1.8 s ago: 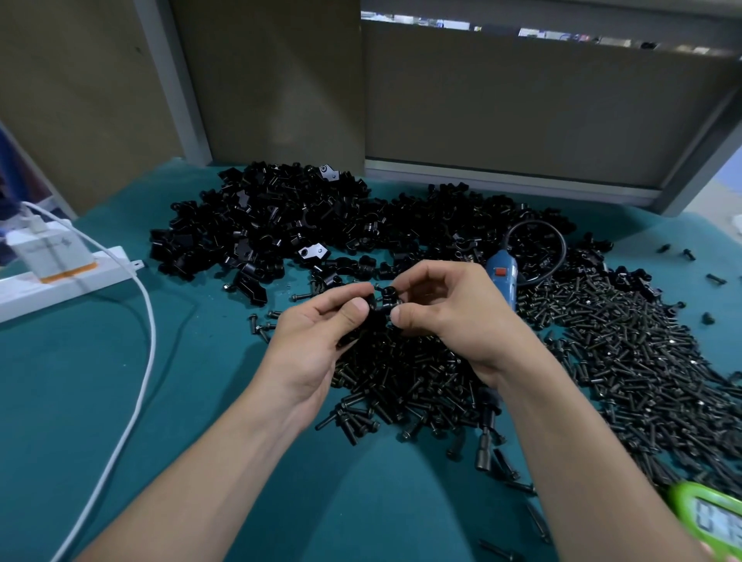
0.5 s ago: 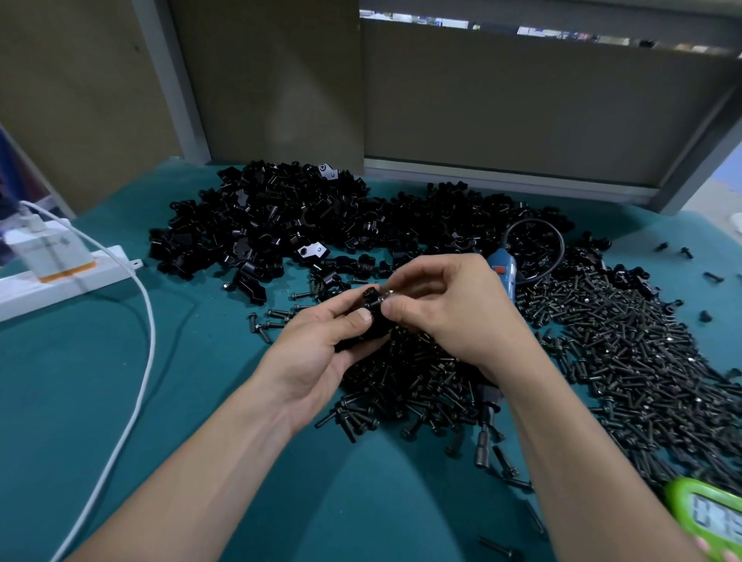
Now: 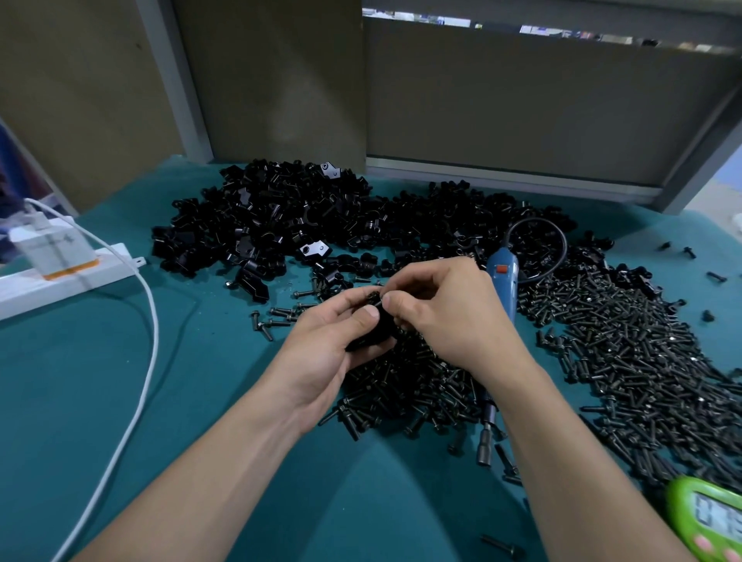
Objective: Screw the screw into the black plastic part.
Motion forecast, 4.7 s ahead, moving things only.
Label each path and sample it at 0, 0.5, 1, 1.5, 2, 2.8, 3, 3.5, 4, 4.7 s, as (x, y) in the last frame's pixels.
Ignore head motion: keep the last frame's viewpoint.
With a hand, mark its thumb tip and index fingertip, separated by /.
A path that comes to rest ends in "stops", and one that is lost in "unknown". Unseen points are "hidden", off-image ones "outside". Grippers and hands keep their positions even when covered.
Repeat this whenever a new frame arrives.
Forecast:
black plastic clamp base: (371, 327) (346, 303) (349, 303) (350, 304) (352, 308) (361, 307) (354, 304) (353, 306) (354, 305) (363, 318)
black plastic clamp cap: (378, 308) (359, 291) (362, 292) (361, 295) (362, 298) (371, 293) (365, 293) (362, 295) (364, 296) (410, 309)
left hand: (376, 312)/(389, 292) (361, 306)/(368, 269) (368, 303)/(375, 277) (370, 306)/(372, 282) (372, 311)/(374, 286) (366, 315)/(374, 276) (359, 312)/(371, 275) (357, 314)/(365, 269) (365, 316)/(370, 276) (366, 346)/(381, 281)
right hand: (386, 295)/(383, 303) (379, 284)/(365, 302) (375, 290)/(374, 307) (377, 294)/(374, 314) (378, 303)/(375, 317) (383, 291)/(385, 295) (375, 293)/(379, 302) (376, 291)/(374, 311) (371, 297)/(378, 312) (413, 287)/(419, 303)

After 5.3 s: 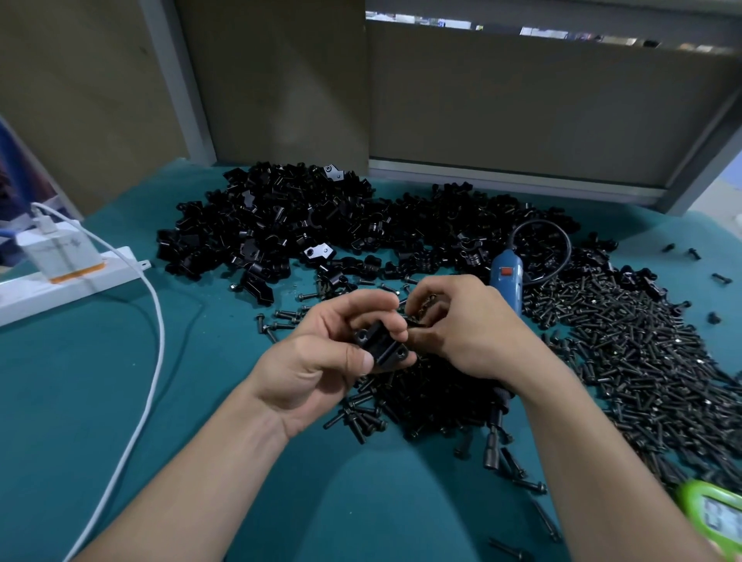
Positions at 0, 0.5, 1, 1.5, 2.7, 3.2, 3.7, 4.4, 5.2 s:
black plastic clamp base: (381, 345) (325, 301) (330, 301) hidden (342, 316) (356, 304) (371, 312) (365, 307) (358, 307)
black plastic clamp cap: (417, 317) (418, 316) (418, 315) (419, 314) hidden hidden (399, 292) (379, 300) (368, 298)
left hand: (373, 370)/(398, 309) (343, 309)/(350, 262) (332, 306)/(355, 272) (398, 335)/(393, 319) (343, 315)/(351, 293) (353, 308)/(360, 280) (388, 326)/(380, 287) (372, 303)/(368, 270) (362, 297)/(362, 269)
right hand: (396, 334)/(409, 319) (420, 299)/(425, 302) (402, 321)/(422, 307) (409, 302)/(417, 287) (389, 373)/(384, 361) (388, 337)/(401, 348) (390, 328)/(378, 248) (381, 272)/(368, 249) (371, 323)/(378, 303)

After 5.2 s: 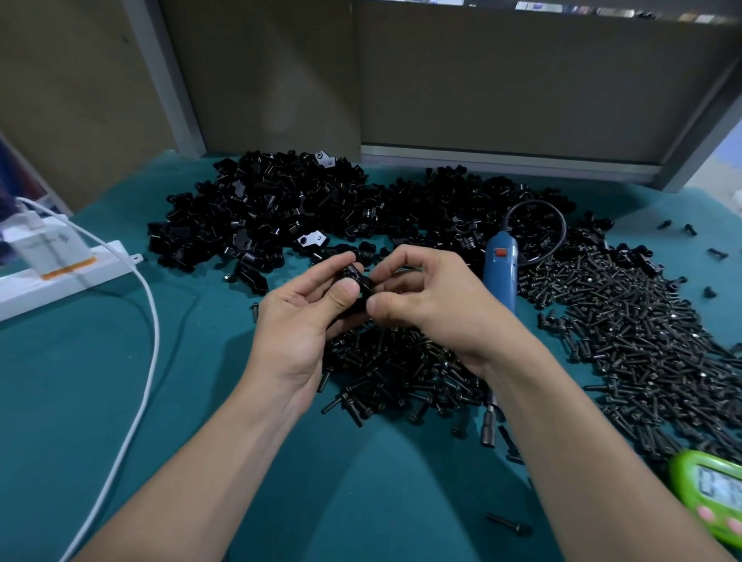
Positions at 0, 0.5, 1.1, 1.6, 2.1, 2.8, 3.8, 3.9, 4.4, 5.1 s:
black plastic clamp base: (351, 292) (339, 289) (362, 305) (360, 302) (356, 305) (353, 301) (354, 304) (353, 301) (355, 307) (359, 311)
black plastic clamp cap: (361, 283) (347, 283) (369, 296) (368, 293) (366, 296) (364, 293) (364, 297) (363, 294) (365, 300) (370, 302)
left hand: (355, 282)/(354, 254) (337, 275)/(336, 254) (374, 303)/(370, 267) (382, 306)/(375, 264) (381, 312)/(384, 261) (371, 303)/(380, 259) (369, 309)/(377, 273) (366, 306)/(375, 271) (368, 314)/(377, 280) (374, 319)/(379, 255)
right hand: (365, 308)/(371, 287) (377, 360)/(372, 345) (390, 288)/(402, 279) (374, 291)/(394, 302) (373, 278)/(392, 311) (374, 267)/(394, 320) (379, 280)/(395, 320) (374, 281)/(388, 318) (376, 292)/(399, 326) (378, 284)/(405, 322)

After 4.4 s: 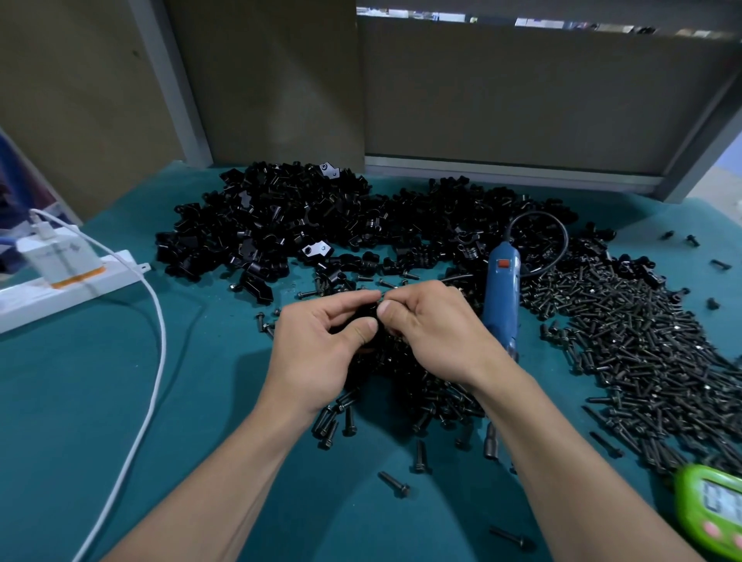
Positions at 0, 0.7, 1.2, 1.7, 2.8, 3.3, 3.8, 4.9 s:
black plastic clamp base: (359, 317) (364, 322) (359, 320) (361, 322) (354, 328) (346, 305) (338, 283) hidden
black plastic clamp cap: (369, 311) (374, 312) (370, 310) (372, 313) (402, 305) (427, 283) (408, 290) (394, 308)
dark hex-head screw: hidden hidden hidden hidden (383, 307) (410, 289) (392, 285) (386, 297)
left hand: (371, 324)/(381, 291) (378, 329)/(383, 266) (371, 328)/(384, 277) (376, 331)/(387, 276) (380, 335)/(372, 273) (336, 255)/(338, 235) (273, 268)/(258, 270) (396, 333)/(381, 287)
right hand: (379, 303)/(403, 337) (382, 295)/(408, 333) (381, 306)/(383, 315) (380, 297)/(390, 325) (408, 284)/(406, 296) (436, 267)/(428, 275) (416, 272)/(418, 285) (395, 284)/(395, 296)

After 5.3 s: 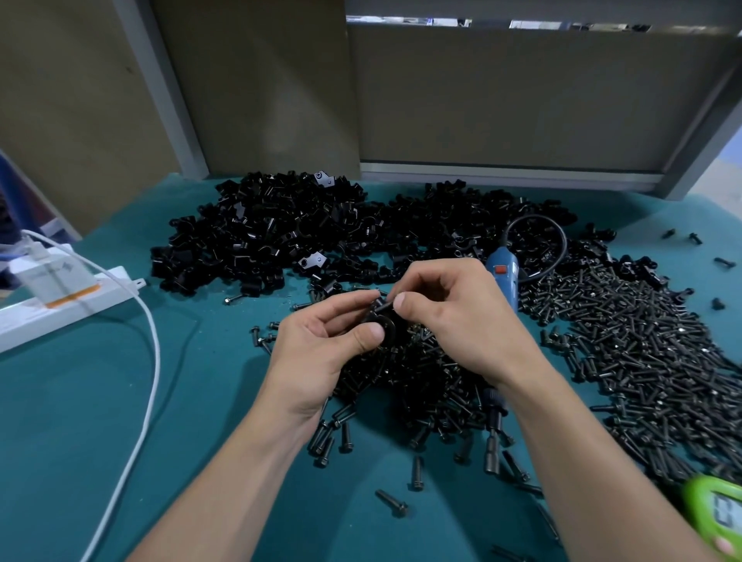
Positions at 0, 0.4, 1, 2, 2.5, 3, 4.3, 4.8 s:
black plastic clamp cap: (385, 317) (389, 321) (372, 315) (372, 313) (378, 322) (373, 320) (365, 321) (366, 324)
black plastic clamp base: (373, 326) (375, 329) (354, 327) (356, 330) stops
left hand: (388, 331)/(384, 288) (391, 334)/(389, 302) (391, 336)/(367, 273) (380, 332)/(372, 267) (384, 343)/(391, 291) (373, 339)/(383, 296) (381, 338)/(376, 291) (380, 334)/(384, 296)
right hand: (394, 294)/(394, 309) (396, 300)/(397, 318) (382, 306)/(371, 303) (385, 315)/(380, 310) (385, 316)/(394, 331) (382, 315)/(389, 328) (377, 306)/(380, 326) (376, 304)/(384, 337)

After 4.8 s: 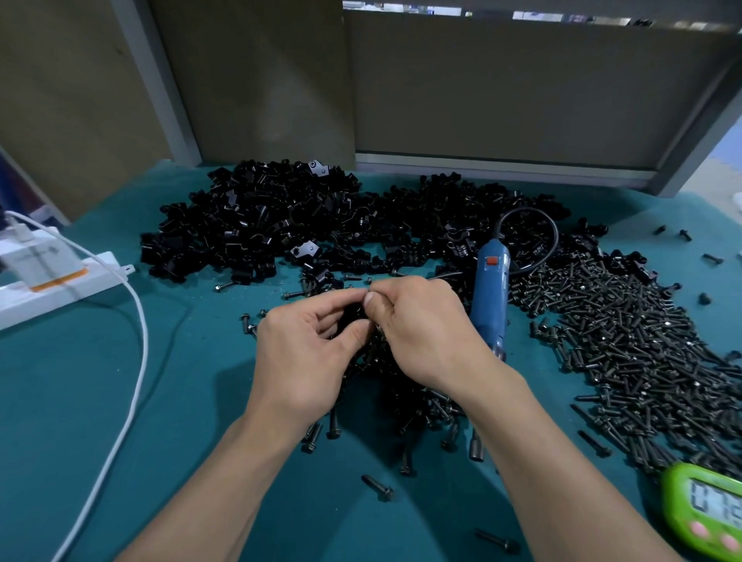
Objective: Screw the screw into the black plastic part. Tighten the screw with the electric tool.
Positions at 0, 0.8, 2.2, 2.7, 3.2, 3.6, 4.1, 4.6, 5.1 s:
blue electric screwdriver: (489, 309) (489, 309) (545, 322) (542, 325) (526, 325) (525, 322) (529, 321) (541, 319) (533, 323)
black plastic clamp cap: (356, 312) (364, 309) (391, 356) (393, 359) (381, 359) (377, 357) (380, 361) (386, 361) (379, 368)
black plastic clamp base: (347, 320) (352, 322) (379, 356) (381, 360) (370, 361) (367, 358) (369, 362) (377, 363) (363, 362)
dark hex-head screw: hidden (381, 314) (404, 357) (406, 358) (391, 354) (387, 352) (388, 354) (395, 357) (392, 371)
left hand: (370, 322)/(373, 282) (390, 325)/(384, 317) (413, 382)/(406, 361) (413, 382)/(413, 355) (398, 375)/(372, 390) (399, 372)/(378, 382) (400, 374)/(379, 365) (414, 381)/(404, 374) (370, 322)/(386, 328)
right hand: (367, 292)/(374, 325) (375, 284)/(386, 324) (522, 285)/(520, 275) (529, 283)/(540, 291) (512, 286)/(524, 292) (506, 283)/(520, 289) (506, 281)/(526, 282) (525, 279)/(542, 271) (521, 281)/(535, 272)

